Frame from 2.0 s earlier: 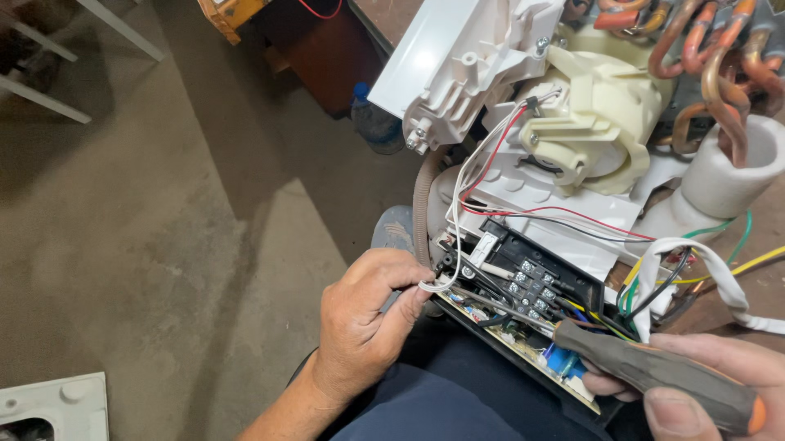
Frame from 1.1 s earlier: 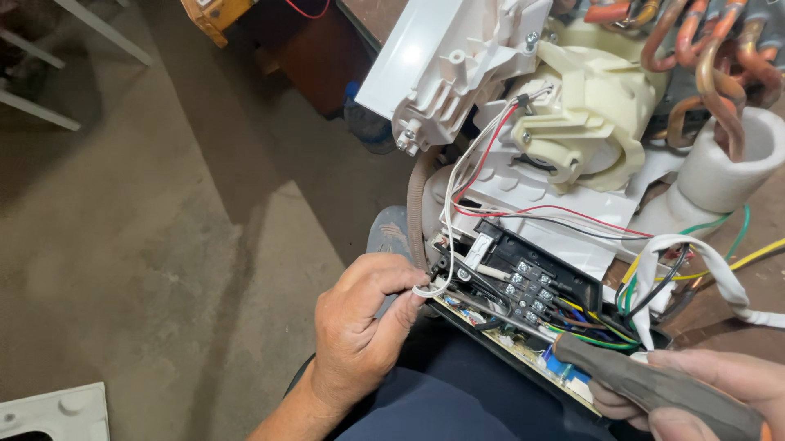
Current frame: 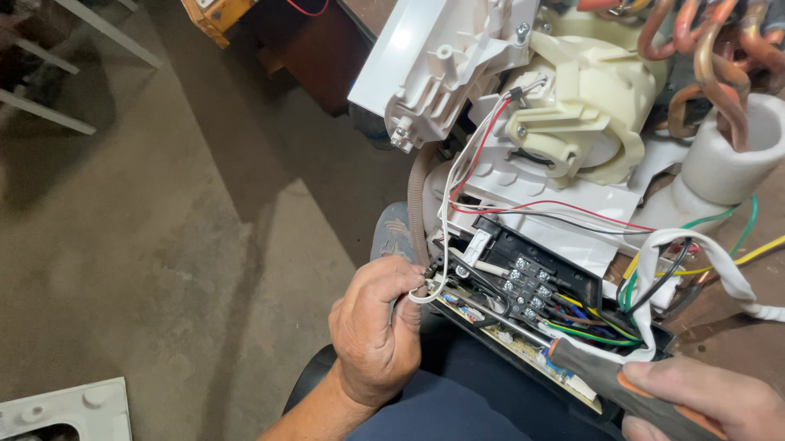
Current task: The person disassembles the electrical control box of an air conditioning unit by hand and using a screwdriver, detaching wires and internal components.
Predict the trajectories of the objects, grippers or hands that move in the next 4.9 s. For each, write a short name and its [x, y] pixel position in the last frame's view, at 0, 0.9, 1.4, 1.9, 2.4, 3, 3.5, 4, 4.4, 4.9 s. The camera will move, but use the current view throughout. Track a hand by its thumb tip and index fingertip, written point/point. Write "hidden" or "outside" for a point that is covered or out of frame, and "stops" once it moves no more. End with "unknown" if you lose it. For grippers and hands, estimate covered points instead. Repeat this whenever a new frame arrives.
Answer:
large grey and orange screwdriver: [601, 374] [602, 377] [603, 374] [546, 352] [515, 288] [542, 270] [720, 329] outside outside outside
black electrical control box: [525, 311] [525, 312] [528, 310] [523, 296] [519, 271] [505, 269] [523, 302] [522, 317] [527, 300] [534, 298]
white ribbon wire with connector: [443, 223] [449, 225] [451, 225] [448, 227] [461, 227] [458, 196] [421, 174] [449, 215] [459, 215] [447, 210]
left hand: [411, 299]/[415, 286] [413, 304]/[418, 291] [411, 300]/[417, 293] [415, 296]/[420, 287] [426, 302]/[431, 296] [412, 292]/[421, 286] [388, 198]/[400, 195] [414, 286]/[421, 262] [453, 319]/[455, 252] [451, 317]/[442, 255]
right hand: [629, 429]/[628, 371] [633, 429]/[629, 367] [645, 426]/[644, 368] [540, 387]/[546, 396] [505, 338]/[492, 325] [516, 341]/[496, 317] outside unknown

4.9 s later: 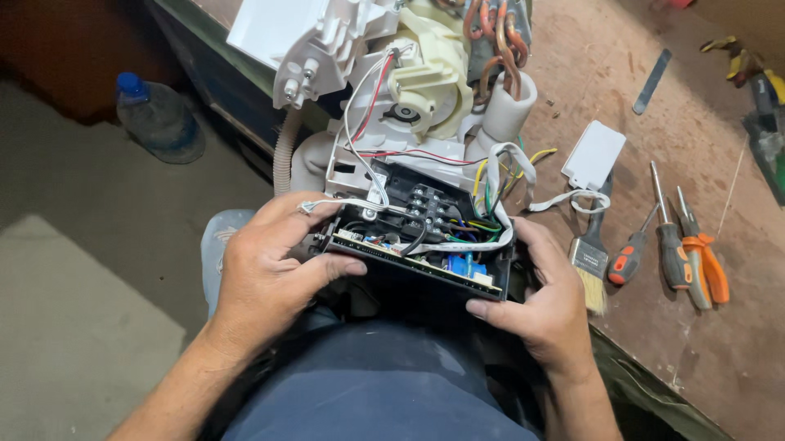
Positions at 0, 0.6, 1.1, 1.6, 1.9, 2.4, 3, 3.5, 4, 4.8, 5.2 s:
black electrical control box: [420, 239] [490, 351] [669, 316] [672, 210] [635, 174] [619, 141] [685, 181] [635, 220] [622, 222] [623, 218] [613, 219]
small stepper motor: hidden [378, 300] [579, 316] [585, 190] [531, 159] [566, 180] [604, 202] [620, 236] [565, 256] [561, 266] [566, 315]
white round power cord: hidden hidden [419, 304] [419, 304] [419, 304] [419, 304] [419, 304] [419, 304] [419, 304] [601, 276] [557, 272]
left hand: [363, 270]/[341, 217] [387, 382]/[405, 350] [612, 398]/[647, 400] [631, 266]/[648, 234] [589, 242]/[581, 187] [583, 232]/[564, 166] [663, 262]/[678, 245] [616, 288]/[635, 289] [542, 268]/[541, 265] [555, 285]/[558, 263] [554, 325]/[552, 317]
right hand: [472, 311]/[505, 225] [577, 354]/[573, 301] [781, 341]/[739, 278] [747, 245]/[774, 142] [751, 189]/[744, 111] [614, 257]/[619, 227] outside/[723, 168] [677, 272]/[668, 263] [673, 304]/[677, 283] [613, 307]/[656, 298] [597, 314]/[650, 295]

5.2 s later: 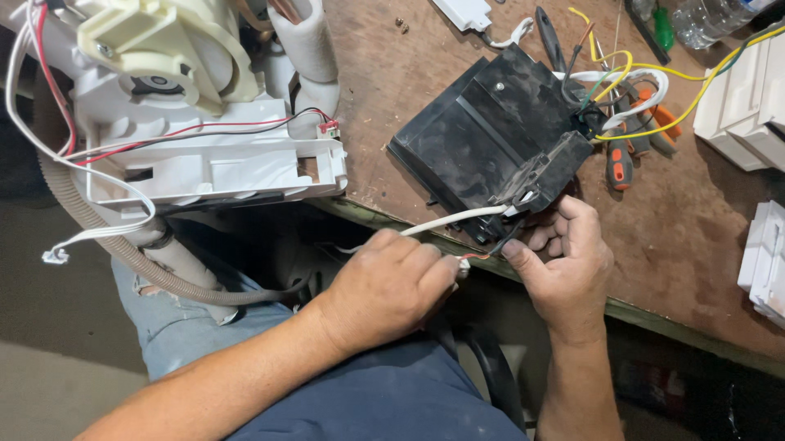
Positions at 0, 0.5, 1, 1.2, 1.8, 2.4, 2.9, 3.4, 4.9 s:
black electrical control box: [493, 141] [502, 142] [502, 142] [504, 137] [506, 133] [510, 134] [535, 95] [536, 66] [508, 28]
small stepper motor: [460, 266] [574, 312] [611, 278] [627, 264] [627, 264] [627, 264] hidden hidden hidden
white round power cord: [442, 222] [464, 217] [483, 220] [486, 213] [491, 212] [508, 210] [503, 150] [490, 116] [473, 98]
left hand: [451, 280]/[448, 271] [428, 241]/[435, 222] [454, 238]/[445, 239] [460, 232]/[449, 235] [463, 228]/[461, 218] [481, 215]/[494, 199] [478, 154]/[481, 149] [469, 124]/[471, 127] [463, 75]/[464, 60]
right hand: [503, 246]/[549, 210] [585, 251]/[576, 220] [577, 219]/[588, 206] [520, 219]/[540, 236] [515, 215]/[538, 214] [520, 208]/[539, 213] [534, 165]/[542, 130] [517, 108]/[518, 92] [517, 128]/[527, 94]

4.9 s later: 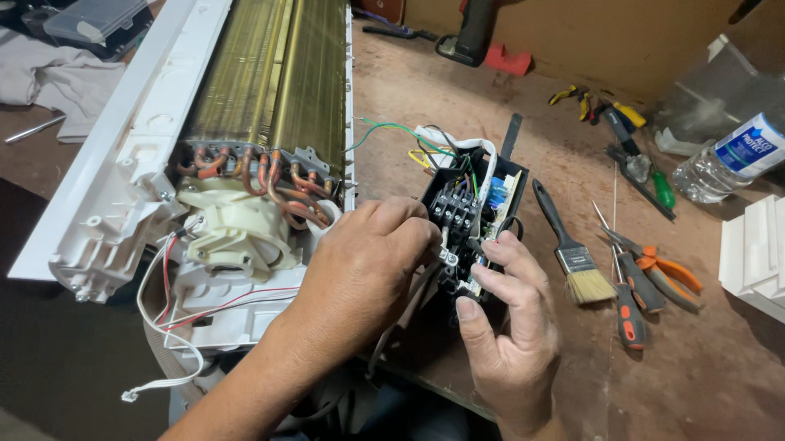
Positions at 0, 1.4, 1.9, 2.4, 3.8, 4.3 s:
black electrical control box: [472, 220] [464, 241] [457, 248] [463, 244] [491, 291] [481, 289]
white round power cord: [411, 300] [400, 343] [400, 343] [400, 343] [492, 335] [505, 336]
left hand: [428, 263]/[427, 254] [449, 318]/[426, 242] [448, 312]/[443, 241] [449, 298]/[421, 217] [454, 389]/[432, 295] [478, 397]/[456, 301]
right hand: [469, 308]/[478, 280] [501, 329]/[532, 276] [498, 328]/[531, 277] [488, 334]/[536, 298] [513, 381]/[519, 348] [478, 365]/[490, 320]

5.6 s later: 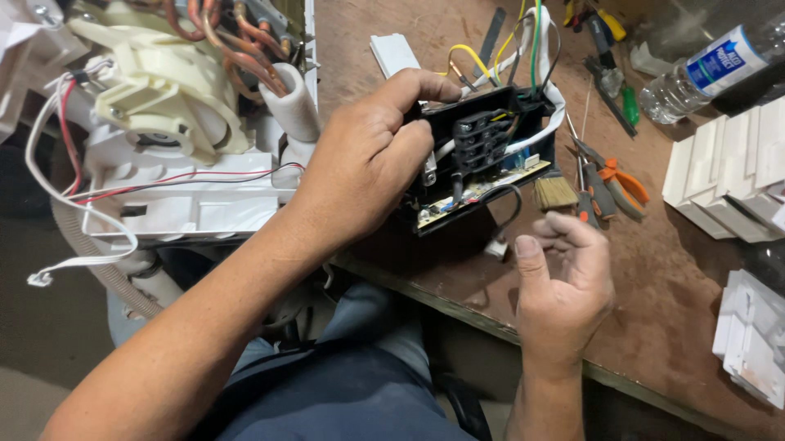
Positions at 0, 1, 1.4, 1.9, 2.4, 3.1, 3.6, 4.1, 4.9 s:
black electrical control box: [481, 153] [441, 148] [448, 148] [465, 158] [495, 167] [501, 171] [497, 191] [485, 166] [442, 165]
small stepper motor: [497, 247] [497, 247] [497, 247] [497, 247] [497, 247] [497, 247] [491, 253] [488, 256] [488, 266]
white round power cord: [329, 276] [329, 276] [329, 276] [329, 276] [329, 276] [329, 276] [329, 276] [329, 276] [427, 173]
white sleeved flat cable: [558, 104] [558, 104] [558, 104] [558, 104] [594, 155] [565, 153] stops
left hand: [418, 135]/[457, 106] [417, 130]/[435, 100] [425, 132]/[440, 103] [423, 136]/[447, 109] [430, 153]/[456, 119] [428, 154]/[459, 122] [451, 213]/[477, 176] [444, 178]/[480, 139] [378, 204]/[387, 206]
right hand: [524, 243]/[550, 228] [492, 178]/[483, 184] [500, 194]/[503, 189] [563, 196]/[575, 175] [599, 143]/[598, 141] [570, 145]/[585, 108] [533, 223]/[540, 211] [493, 269]/[496, 235] [481, 187]/[501, 125]

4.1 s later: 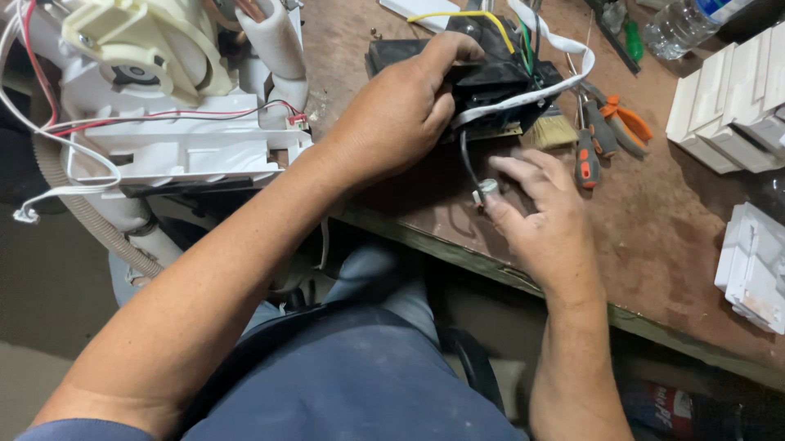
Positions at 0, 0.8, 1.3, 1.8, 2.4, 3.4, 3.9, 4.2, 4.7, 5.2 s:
large grey and orange screwdriver: [597, 125] hidden hidden hidden hidden [593, 118] [617, 188] [461, 233] [388, 51] [422, 42]
black electrical control box: [478, 80] [430, 92] [443, 78] [480, 83] [489, 74] [513, 46] stops
white round power cord: [324, 243] [420, 119] [409, 108] [361, 157] [389, 91] [369, 114] stops
left hand: [439, 111]/[474, 63] [373, 147]/[382, 149] [376, 166]/[382, 128] [394, 80]/[394, 91] [404, 190]/[400, 136] [434, 255]/[442, 236] [405, 279]/[417, 260] [459, 301]/[446, 213] [394, 106]/[374, 59] [415, 80]/[409, 82]
right hand: [493, 207]/[494, 172] [478, 121]/[496, 52] [497, 99]/[510, 66] [507, 76]/[537, 50] [503, 82]/[543, 62] [588, 141]/[603, 157] [629, 226]/[609, 221] [476, 270]/[468, 267] [635, 99]/[638, 126] [594, 146]/[606, 161]

